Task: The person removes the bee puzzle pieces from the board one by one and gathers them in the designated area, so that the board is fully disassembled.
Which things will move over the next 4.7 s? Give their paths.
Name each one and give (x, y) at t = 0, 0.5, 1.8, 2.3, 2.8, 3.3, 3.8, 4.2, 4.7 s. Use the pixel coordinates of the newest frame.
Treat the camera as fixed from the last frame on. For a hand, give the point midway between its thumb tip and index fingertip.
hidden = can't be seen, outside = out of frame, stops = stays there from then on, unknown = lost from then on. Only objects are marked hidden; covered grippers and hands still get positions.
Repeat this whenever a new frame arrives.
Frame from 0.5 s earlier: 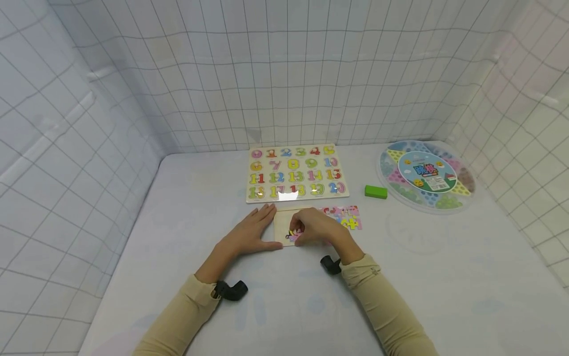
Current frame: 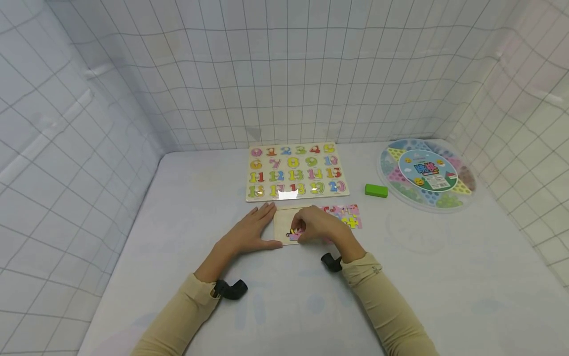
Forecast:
pink puzzle piece with black and yellow bee markings: (293, 234) (294, 234) (294, 231) (295, 230) (298, 229) (313, 230) (340, 230) (346, 230) (345, 232)
right hand: (288, 237) (287, 236) (286, 233) (287, 232) (288, 231) (304, 231) (330, 234) (336, 238) (333, 239)

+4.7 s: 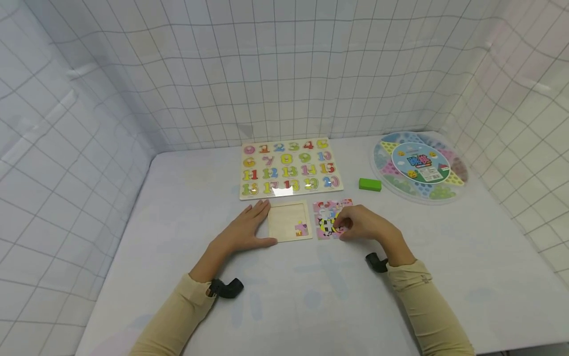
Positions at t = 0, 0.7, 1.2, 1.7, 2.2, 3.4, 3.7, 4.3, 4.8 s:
right hand: (329, 234) (327, 232) (312, 230) (293, 229) (293, 231) (293, 231) (294, 230) stops

